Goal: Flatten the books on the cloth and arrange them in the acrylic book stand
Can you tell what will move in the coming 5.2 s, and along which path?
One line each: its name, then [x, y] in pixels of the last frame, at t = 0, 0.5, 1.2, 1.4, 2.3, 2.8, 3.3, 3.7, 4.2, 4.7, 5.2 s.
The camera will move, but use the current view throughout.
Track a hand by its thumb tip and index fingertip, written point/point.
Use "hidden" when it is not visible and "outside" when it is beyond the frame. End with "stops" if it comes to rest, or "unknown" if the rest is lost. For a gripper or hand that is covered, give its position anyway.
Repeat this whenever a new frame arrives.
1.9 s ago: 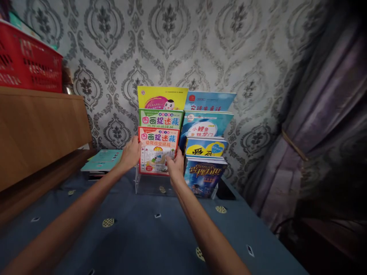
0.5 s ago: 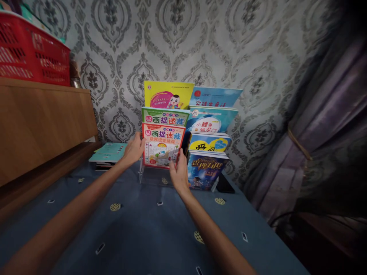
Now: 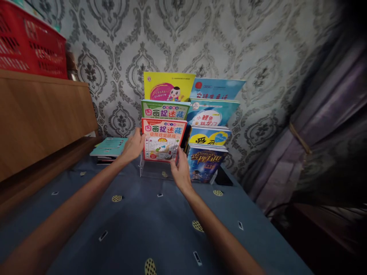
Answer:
teal and white Journey to the West book: [110, 147] [110, 147] [110, 147] [110, 147] [112, 147] [110, 147] [109, 148] [105, 159] [101, 192] [118, 215] [119, 218]
left hand: [143, 135]/[143, 133] [143, 137]/[143, 135] [144, 141]/[143, 141] [144, 143]/[144, 141] [107, 158]/[113, 153] [107, 158]/[109, 158] [105, 157]/[112, 152] [97, 174]/[107, 167] [84, 218]/[104, 206] [125, 241]/[131, 229] [131, 188]/[135, 182]
right hand: [172, 159]/[176, 144] [173, 161]/[176, 146] [172, 164]/[174, 149] [171, 165]/[173, 151] [159, 193]/[154, 184] [159, 193]/[154, 186] [159, 194]/[153, 188] [158, 194]/[152, 189] [157, 195]/[151, 191] [142, 215]/[136, 203] [141, 216]/[135, 204]

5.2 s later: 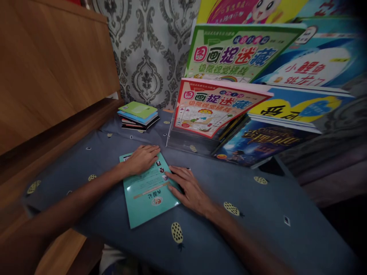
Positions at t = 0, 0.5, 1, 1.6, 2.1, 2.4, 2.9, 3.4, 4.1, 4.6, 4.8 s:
teal and white Journey to the West book: [148, 184] [148, 184] [148, 184] [148, 184] [148, 184] [148, 184] [148, 184] [145, 182] [145, 236] [142, 156] [149, 166]
left hand: [158, 157]/[161, 151] [134, 166]/[138, 157] [120, 173]/[125, 162] [120, 174]/[125, 162] [150, 163]/[153, 156] [158, 162]/[162, 153] [163, 186]/[172, 176] [143, 244]/[153, 201] outside/[140, 257] [103, 141]/[119, 139] [128, 138]/[132, 136]
right hand: [169, 186]/[163, 173] [169, 185]/[162, 173] [126, 178]/[121, 166] [147, 159]/[145, 149] [163, 187]/[155, 171] [176, 208]/[164, 188] [185, 221]/[170, 205] [176, 215]/[166, 196] [188, 272]/[180, 243] [168, 171]/[161, 168] [171, 172]/[169, 174]

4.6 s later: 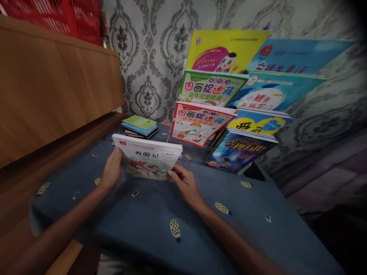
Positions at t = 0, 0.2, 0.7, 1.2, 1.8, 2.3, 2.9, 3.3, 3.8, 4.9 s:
teal and white Journey to the West book: [147, 158] [152, 167] [156, 185] stops
left hand: [118, 144]/[127, 145] [136, 144]/[137, 143] [145, 167]/[148, 159] [147, 163]/[151, 157] [145, 161]/[149, 152] [146, 161]/[149, 156] [158, 167]/[162, 161] [172, 184]/[181, 182] [173, 225]/[189, 226] [145, 158]/[153, 154]
right hand: [168, 171]/[162, 169] [171, 171]/[168, 175] [178, 180]/[177, 183] [172, 161]/[174, 167] [147, 167]/[148, 156] [176, 169]/[172, 160] [179, 166]/[174, 158] [179, 165]/[174, 158] [179, 166]/[174, 158] [133, 193]/[130, 180]

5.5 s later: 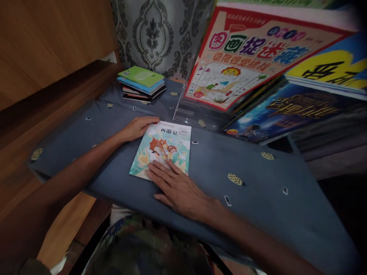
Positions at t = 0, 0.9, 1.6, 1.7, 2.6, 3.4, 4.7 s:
teal and white Journey to the West book: [163, 151] [163, 154] [161, 146] [157, 146] [147, 139] stops
left hand: [150, 125]/[161, 122] [149, 129]/[154, 126] [150, 121]/[156, 120] [150, 120]/[156, 119] [172, 145]/[169, 143] [173, 141]/[168, 143] [165, 140]/[165, 134]
right hand: [152, 198]/[144, 173] [182, 143]/[179, 134] [186, 142]/[179, 133] [183, 148]/[176, 137] [194, 138]/[190, 129] [201, 136]/[198, 124] [172, 133]/[169, 124]

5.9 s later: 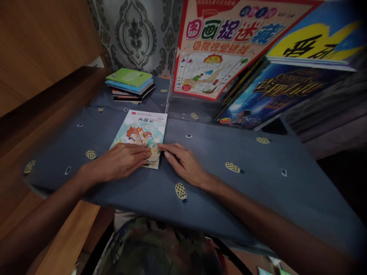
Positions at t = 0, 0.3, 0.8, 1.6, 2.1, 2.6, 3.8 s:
teal and white Journey to the West book: [140, 137] [140, 137] [139, 138] [143, 142] [161, 138] [182, 118] [213, 51]
left hand: [146, 161]/[152, 156] [146, 161]/[152, 157] [137, 158]/[145, 146] [131, 123]/[129, 121] [145, 119]/[149, 118] [162, 87]/[169, 93] unknown
right hand: [165, 153]/[153, 145] [164, 162]/[151, 156] [156, 169]/[151, 166] [163, 159]/[158, 149] [189, 131]/[177, 126] [231, 122]/[212, 108] [259, 46]/[256, 41]

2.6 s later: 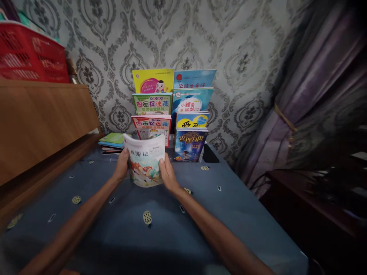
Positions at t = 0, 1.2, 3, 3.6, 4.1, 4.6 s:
red-bordered picture puzzle book: [153, 128] [153, 128] [153, 128] [153, 107] [148, 77] [148, 70]
teal and white Journey to the West book: [145, 160] [155, 128] [156, 130] [156, 131] [154, 106] [154, 100]
right hand: [159, 159]/[155, 153] [167, 128]/[166, 126] unknown

